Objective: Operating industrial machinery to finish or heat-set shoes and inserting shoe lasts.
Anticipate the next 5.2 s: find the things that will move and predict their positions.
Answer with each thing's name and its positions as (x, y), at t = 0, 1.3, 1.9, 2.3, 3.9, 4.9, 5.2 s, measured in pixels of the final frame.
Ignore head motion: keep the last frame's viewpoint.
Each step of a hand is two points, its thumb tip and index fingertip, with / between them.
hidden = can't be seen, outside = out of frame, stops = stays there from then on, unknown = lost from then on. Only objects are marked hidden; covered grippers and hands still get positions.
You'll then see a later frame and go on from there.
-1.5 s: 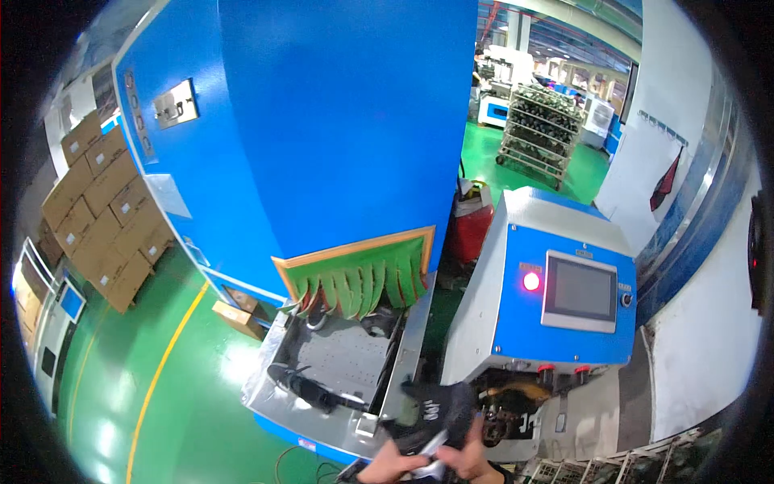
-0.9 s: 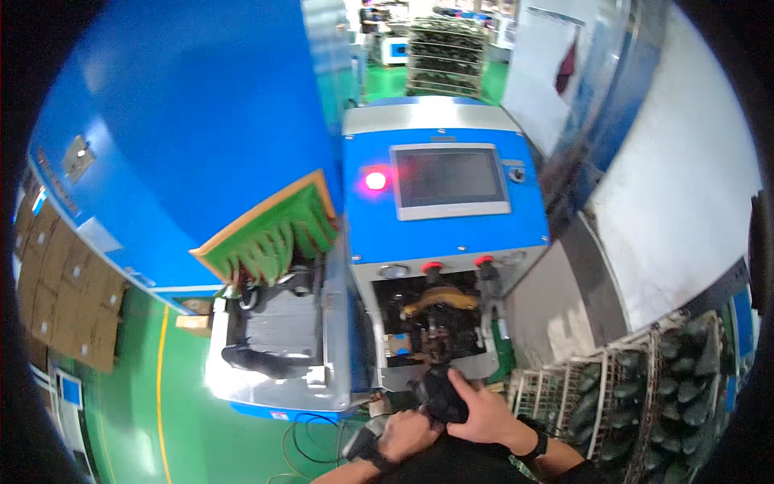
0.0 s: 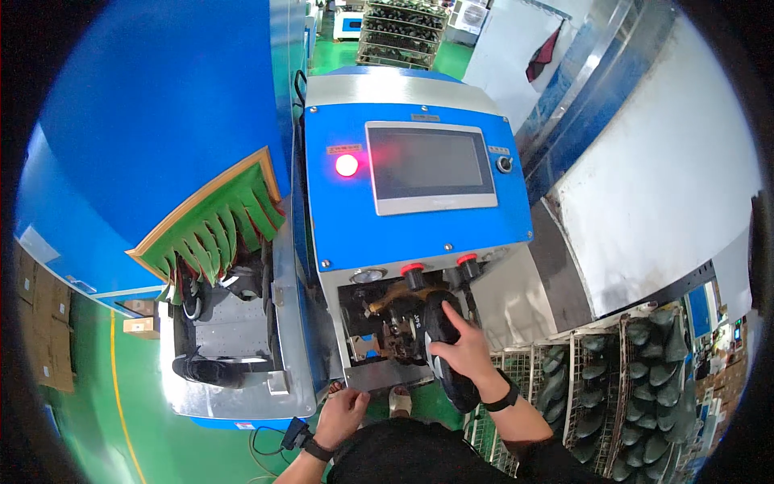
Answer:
black sneaker with white logo: (450, 351) (420, 409) hidden hidden (348, 421) (203, 374) (232, 480)
black sneaker with white logo: (208, 370) (208, 370) (208, 370) (208, 370) (208, 370) (191, 406) outside
green shoe last: hidden (418, 344) (473, 370) hidden hidden hidden hidden
left hand: (363, 393)/(361, 400) (397, 381)/(421, 406) (354, 384)/(361, 391) (424, 388)/(418, 390) (314, 437)/(314, 417) (232, 387)/(224, 391) outside
right hand: (434, 346)/(444, 302) (431, 422)/(437, 401) (471, 416)/(469, 385) outside (597, 470)/(609, 465) (458, 377)/(459, 363) (444, 382)/(441, 368)

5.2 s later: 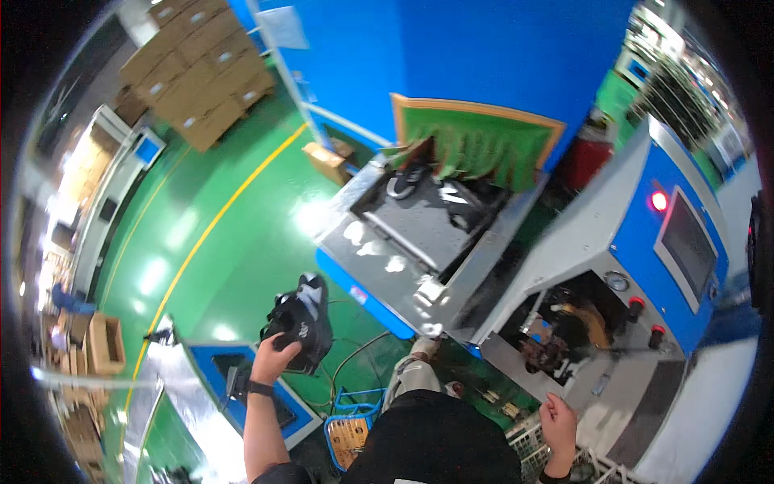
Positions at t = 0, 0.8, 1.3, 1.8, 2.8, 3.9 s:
black sneaker with white logo: (463, 206) (463, 206) (463, 206) (468, 210) (576, 429) (564, 401)
left hand: (298, 347)/(293, 339) (292, 374)/(291, 374) (463, 218)/(444, 224) (450, 217)/(454, 225) (541, 429)/(540, 384) (519, 407)/(518, 391)
right hand: (544, 408)/(550, 397) (574, 349)/(575, 337) (606, 261)/(635, 238) (600, 259)/(624, 245) (566, 418)/(568, 389) (535, 413)/(570, 386)

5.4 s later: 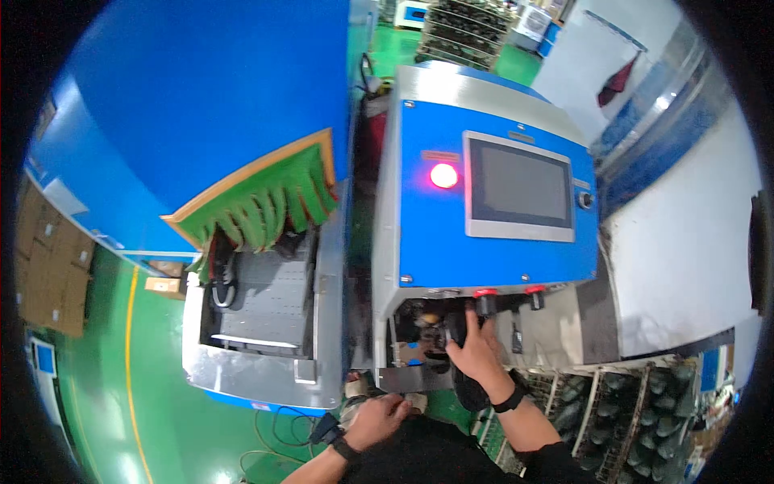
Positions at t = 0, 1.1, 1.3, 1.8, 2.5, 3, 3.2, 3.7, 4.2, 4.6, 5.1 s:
black sneaker with white logo: (466, 359) (442, 457) (399, 434) (448, 443) hidden hidden hidden hidden (352, 396) (213, 361) (211, 364)
black sneaker with white logo: (224, 281) (224, 281) (224, 281) (224, 281) (224, 281) (224, 281) (224, 281) (224, 281) (224, 281) (224, 281) (217, 266)
green shoe last: hidden (458, 373) (453, 370) (515, 436) hidden hidden hidden hidden hidden hidden hidden
left hand: (409, 403)/(402, 404) (428, 421)/(432, 440) (394, 437)/(386, 430) (421, 461)/(423, 445) (500, 470)/(489, 450) (500, 450)/(493, 428) (504, 450)/(497, 422) (499, 452)/(494, 435) (363, 390)/(367, 380) (218, 379)/(209, 373) (229, 290)/(214, 282)
right hand: (451, 344)/(474, 305) (460, 441)/(479, 416) (444, 398)/(450, 379) (507, 466)/(517, 441) unknown

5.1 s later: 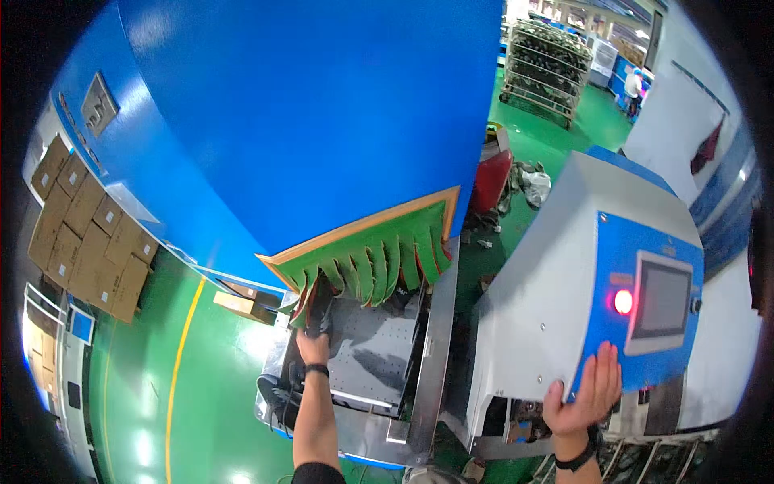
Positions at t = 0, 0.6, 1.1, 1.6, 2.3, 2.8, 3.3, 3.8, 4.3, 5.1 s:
black sneaker with white logo: (317, 312) (350, 336) (521, 465) outside (566, 434) (580, 425) hidden hidden hidden hidden
green shoe last: hidden hidden hidden hidden hidden hidden (566, 450) outside hidden hidden
left hand: (322, 335)/(305, 323) (359, 347)/(350, 341) outside/(461, 443) outside (508, 448)/(509, 453) (501, 450)/(500, 452) (505, 455)/(509, 472) (541, 439)/(536, 454) (567, 462)/(557, 473) (532, 477)/(523, 481)
right hand: (563, 385)/(596, 353) (559, 392)/(593, 361) outside/(542, 422) (565, 471)/(556, 468) (551, 429)/(573, 391) (551, 432)/(583, 412) outside (557, 471)/(565, 446) unknown

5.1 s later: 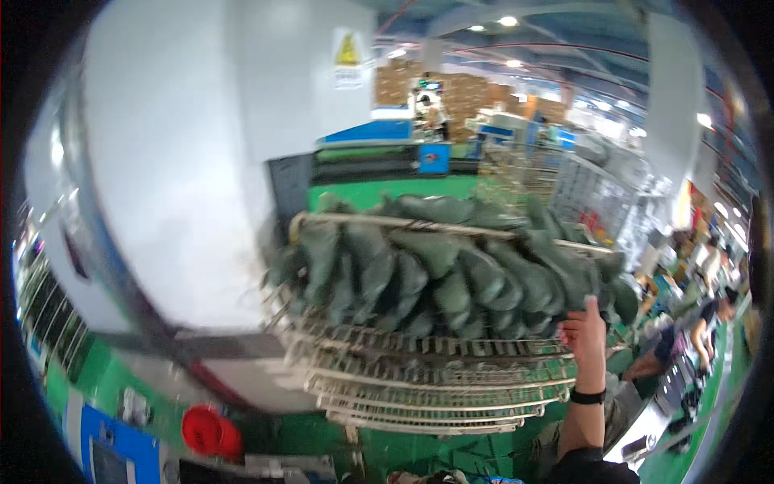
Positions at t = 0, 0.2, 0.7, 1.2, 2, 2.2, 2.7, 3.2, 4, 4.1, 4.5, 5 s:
right hand: (595, 294)/(573, 313) (574, 297)/(572, 301) (560, 325)/(562, 320) (395, 406)/(391, 397) outside outside outside unknown

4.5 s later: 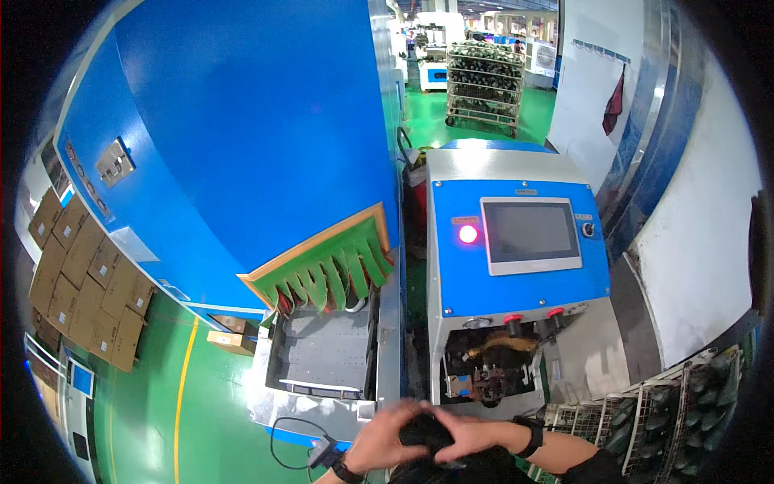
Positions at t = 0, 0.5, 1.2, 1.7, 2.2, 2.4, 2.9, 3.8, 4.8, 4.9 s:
black sneaker with white logo: (426, 436) (519, 430) (537, 394) (502, 383) (508, 375) (501, 422) (461, 454) (542, 483) (475, 436) (466, 428)
green shoe last: hidden hidden hidden hidden hidden (504, 376) (494, 396) outside hidden hidden
left hand: (419, 443)/(407, 410) (497, 460)/(487, 451) (459, 442)/(446, 447) (444, 435)/(437, 437) (460, 418)/(462, 428) (476, 415)/(486, 434) (452, 450)/(446, 451) (515, 452)/(500, 450) (499, 436)/(504, 419) (409, 373)/(418, 368)
right hand: (438, 459)/(426, 404) (513, 453)/(526, 408) (527, 394)/(540, 357) (493, 378)/(513, 344) (495, 401)/(520, 368) (493, 448)/(501, 423) (489, 415)/(500, 401) outside outside outside

